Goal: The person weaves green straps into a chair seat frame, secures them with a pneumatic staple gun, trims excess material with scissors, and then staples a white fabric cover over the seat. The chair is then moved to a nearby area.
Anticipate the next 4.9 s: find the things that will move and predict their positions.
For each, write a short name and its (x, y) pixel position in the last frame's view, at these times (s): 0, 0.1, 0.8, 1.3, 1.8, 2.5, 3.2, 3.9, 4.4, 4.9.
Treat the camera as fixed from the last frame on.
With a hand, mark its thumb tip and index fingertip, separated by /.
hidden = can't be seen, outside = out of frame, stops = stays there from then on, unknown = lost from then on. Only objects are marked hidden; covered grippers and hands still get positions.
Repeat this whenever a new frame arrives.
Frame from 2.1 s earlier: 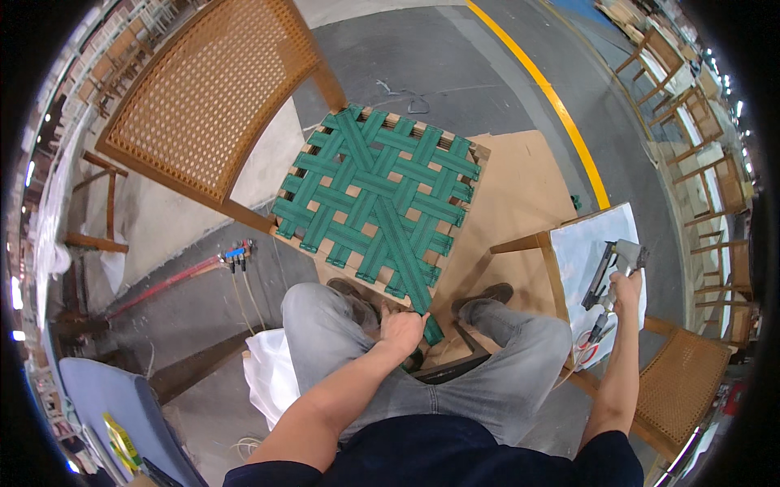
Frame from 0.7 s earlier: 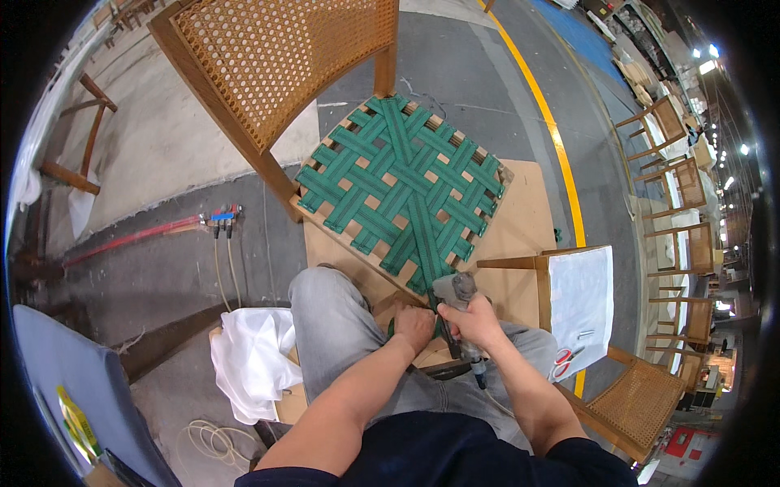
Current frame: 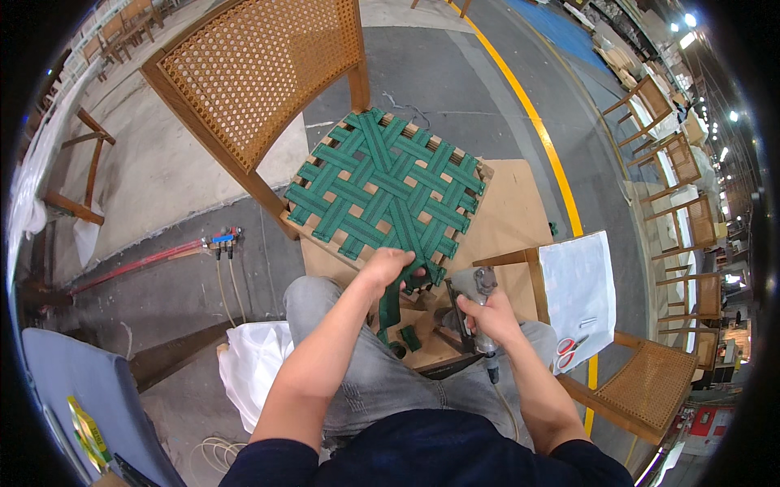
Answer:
pneumatic staple gun: (473, 302) (467, 300) (450, 300) (465, 302) (581, 294) (565, 288) stops
red-handled scissors: (567, 352) (567, 352) (567, 352) (567, 352) (567, 352) (567, 352) (587, 336) (441, 290) (586, 339) (577, 349)
green webbing strap: (395, 290) (393, 289) (405, 286) (404, 285) (407, 293) (408, 302) (402, 297) (409, 301) (426, 335) (419, 337)
left hand: (415, 255)/(422, 267) (412, 247)/(420, 258) (414, 247)/(422, 256) (416, 252)/(423, 262) (414, 298)/(406, 288) (417, 289)/(411, 284) (406, 255)/(408, 274) (424, 269)/(423, 287) (433, 328)/(438, 326) (416, 301)/(424, 311)
right hand: (457, 299)/(462, 302) (448, 298)/(454, 299) (432, 301)/(438, 295) (449, 297)/(453, 299) (587, 271)/(580, 276) (581, 324)/(583, 329) (583, 329)/(587, 319) (449, 301)/(443, 284) (583, 328)/(595, 333) (537, 248)/(539, 246)

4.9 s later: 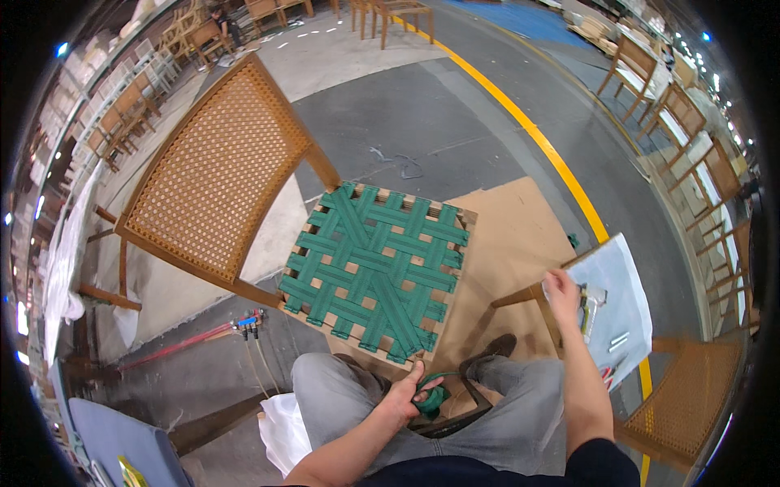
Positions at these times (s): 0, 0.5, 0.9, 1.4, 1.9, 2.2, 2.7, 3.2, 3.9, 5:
wooden cane-back chair with green webbed seat: (360, 256) (354, 268) (367, 268) (407, 270) (389, 252) stops
green webbing strap: (429, 394) (419, 407) (413, 411) (408, 411) (412, 368) (432, 363) (460, 322) (473, 323) (478, 329) (353, 283)
left hand: (421, 361)/(432, 369) (412, 376)/(422, 379) (400, 387)/(402, 385) (387, 387)/(381, 380) (409, 389)/(409, 360) (409, 335)/(398, 296) (414, 299)/(412, 292) (406, 293)/(404, 293) (395, 288)/(397, 292) (348, 291)/(351, 289)
right hand: (546, 278)/(550, 273) (469, 245)/(470, 252) (486, 265)/(482, 270) (508, 315)/(496, 323) (458, 374)/(443, 368) (462, 417)/(452, 409) (501, 336)/(505, 329) (417, 298)/(412, 314) (420, 271)/(401, 296) (352, 281)/(348, 275)

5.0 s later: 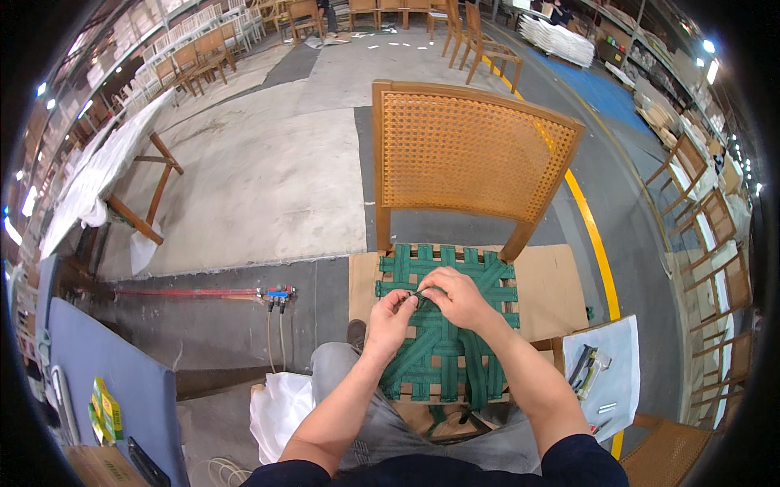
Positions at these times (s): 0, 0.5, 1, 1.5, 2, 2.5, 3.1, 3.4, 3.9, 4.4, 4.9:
pneumatic staple gun: (589, 369) (589, 369) (589, 369) (589, 369) (589, 369) (598, 373) (442, 256) (413, 250) (410, 253) stops
green webbing strap: (424, 293) (422, 293) (414, 276) (409, 288) (414, 288) (418, 281) (417, 279) (420, 291) stops
left hand: (417, 300)/(417, 298) (415, 294)/(411, 290) (389, 276)/(385, 270) (401, 277)/(393, 265) (394, 272)/(388, 262) (397, 275)/(393, 262) (404, 278)/(398, 263) (404, 279)/(398, 264) (404, 279)/(401, 272) stops
right hand: (426, 292)/(424, 286) (428, 289)/(427, 284) (404, 259)/(406, 259) (394, 257)/(395, 256) (541, 304)/(540, 304) (589, 374)/(593, 371) (434, 261)/(441, 259) (399, 254)/(411, 255) (399, 260)/(411, 259) (395, 264)/(405, 262) (402, 263)/(412, 261)

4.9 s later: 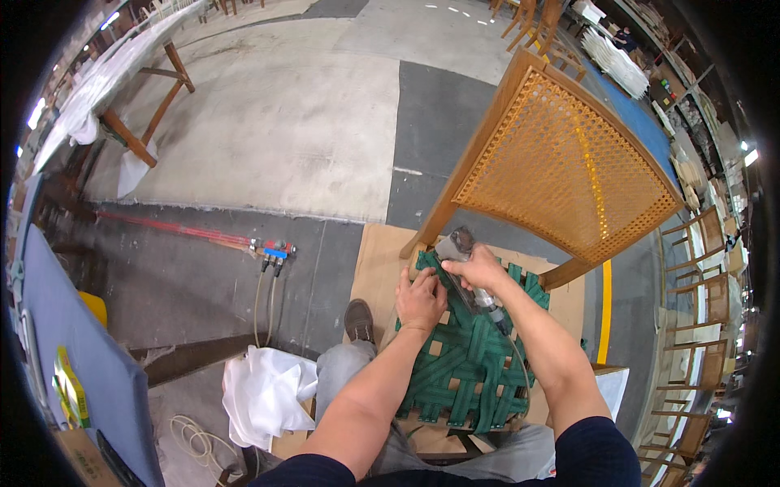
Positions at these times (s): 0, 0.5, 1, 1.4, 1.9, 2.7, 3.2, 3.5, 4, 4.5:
wooden cane-back chair with green webbed seat: (473, 323) (473, 323) (473, 323) (469, 308) (471, 298) (470, 273) (470, 279) stops
pneumatic staple gun: (463, 263) (525, 300) (596, 425) (580, 428) stops
green webbing strap: (451, 298) (451, 289) (477, 387) (477, 387) (477, 387) (445, 361) (463, 392) (458, 394) (460, 410) (455, 403)
left hand: (440, 284)/(437, 277) (437, 282)/(436, 278) (456, 374)/(453, 377) (436, 399)/(428, 397) (426, 382)/(425, 382) (461, 327)/(443, 324) (456, 397)/(455, 405) (421, 343)/(426, 345) (422, 342)/(413, 351) (426, 348)/(422, 352)
right hand: (444, 266)/(453, 265) (504, 295)/(508, 286) (601, 401)/(592, 404) (585, 411)/(583, 415) (520, 359)/(513, 360) (506, 345)/(505, 341) (460, 338)/(451, 350) (456, 371)/(447, 384) (457, 414)/(447, 426) (454, 408)/(449, 419)

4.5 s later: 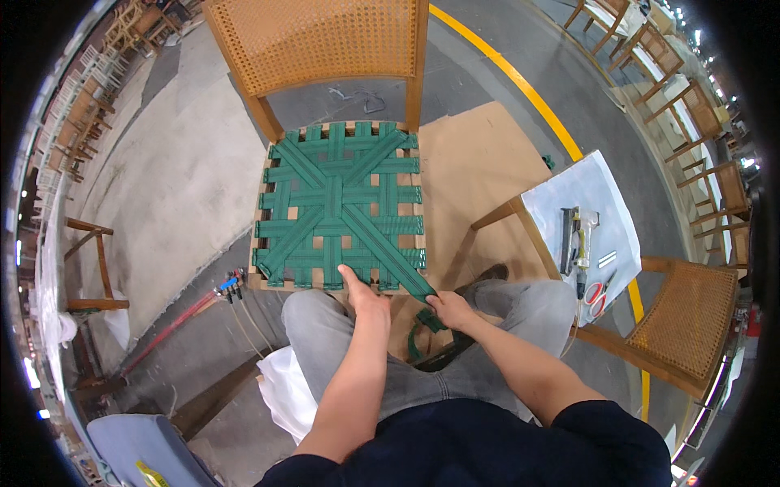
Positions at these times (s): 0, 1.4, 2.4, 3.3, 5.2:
pneumatic staple gun: (578, 240) (578, 239) (438, 278) (445, 275) (524, 241)
green webbing strap: (422, 292) (427, 299) (432, 283) (433, 285) (393, 298)
left hand: (348, 262)/(365, 268) (432, 290)/(421, 313) (443, 295)/(436, 305) (441, 291)/(437, 305) (396, 256)/(406, 268)
right hand: (428, 297)/(435, 311) (581, 238)/(585, 231) (426, 282)/(433, 271) (434, 275)/(444, 274) (512, 228)/(516, 232)

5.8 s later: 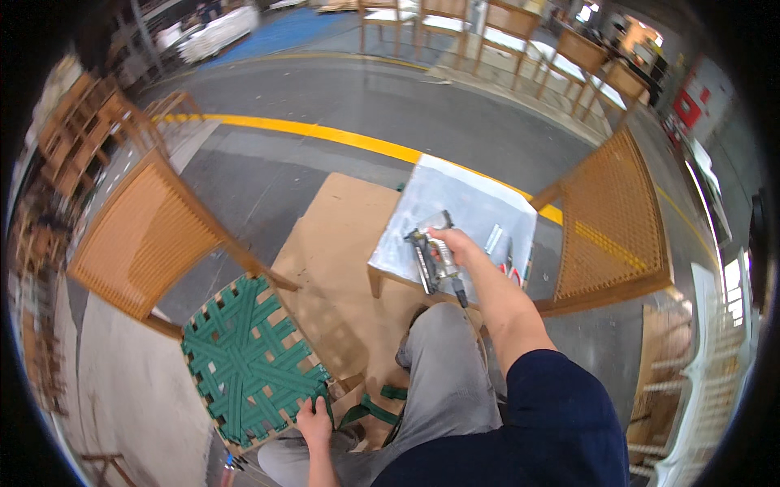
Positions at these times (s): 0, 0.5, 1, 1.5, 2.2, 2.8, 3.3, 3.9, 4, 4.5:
wooden cane-back chair with green webbed seat: (238, 347) (238, 347) (238, 347) (238, 347) (238, 347) (241, 339) (254, 361) stops
red-handled scissors: (511, 269) (501, 267) (429, 278) (330, 370) (475, 248) (498, 262) (495, 260) hidden hidden hidden
green webbing strap: (335, 412) (342, 413) (309, 418) (316, 422) (377, 413) (366, 425) hidden hidden hidden hidden
left hand: (319, 396)/(314, 397) (325, 393)/(314, 390) (280, 394)/(290, 390) (286, 396)/(298, 394) (347, 401)/(349, 399) (285, 395)/(293, 387) (336, 387)/(352, 379) outside outside outside
right hand: (423, 230)/(423, 240) (497, 276)/(509, 260) (430, 290)/(422, 267) (341, 366)/(320, 364) (453, 257)/(466, 242) (485, 267)/(499, 254) (482, 255)/(495, 246) (371, 280)/(391, 274) (370, 293)/(386, 287) (370, 325)/(377, 322)

